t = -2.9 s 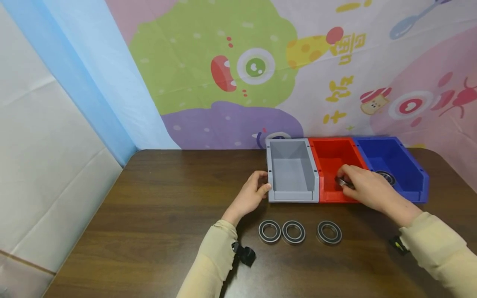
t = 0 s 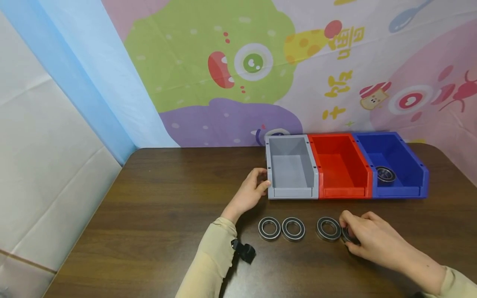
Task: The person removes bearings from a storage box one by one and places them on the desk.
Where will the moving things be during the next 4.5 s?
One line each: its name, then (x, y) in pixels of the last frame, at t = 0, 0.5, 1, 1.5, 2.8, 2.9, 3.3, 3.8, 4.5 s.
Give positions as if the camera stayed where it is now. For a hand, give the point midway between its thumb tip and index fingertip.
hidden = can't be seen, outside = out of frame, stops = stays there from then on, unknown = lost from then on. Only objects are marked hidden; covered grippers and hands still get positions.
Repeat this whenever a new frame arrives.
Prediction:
right hand: (336, 231) (336, 232) (335, 229) (349, 205) (365, 166) (365, 165) (366, 166) (367, 167) (370, 167)

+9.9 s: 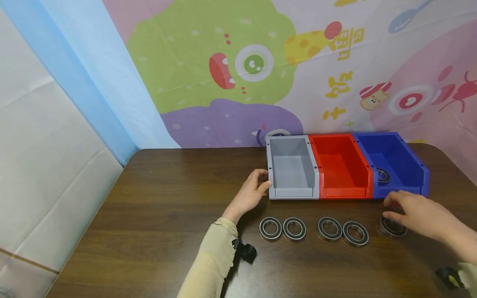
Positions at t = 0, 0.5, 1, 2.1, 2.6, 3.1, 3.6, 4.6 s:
black and silver ball bearing: (381, 175) (381, 175) hidden hidden hidden (383, 171) (381, 168) (404, 180)
right hand: (373, 209) (375, 172) (368, 170) (368, 169) (368, 169) (369, 170) (369, 171) (384, 180)

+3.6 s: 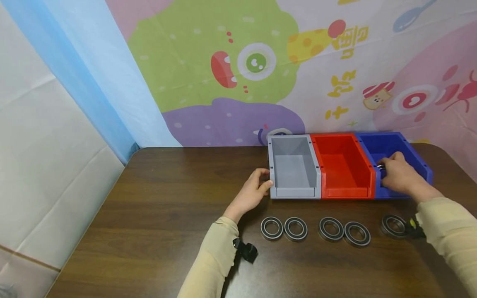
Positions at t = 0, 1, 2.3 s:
black and silver ball bearing: (384, 168) (406, 180) (422, 226)
right hand: (371, 171) (386, 180) (400, 223)

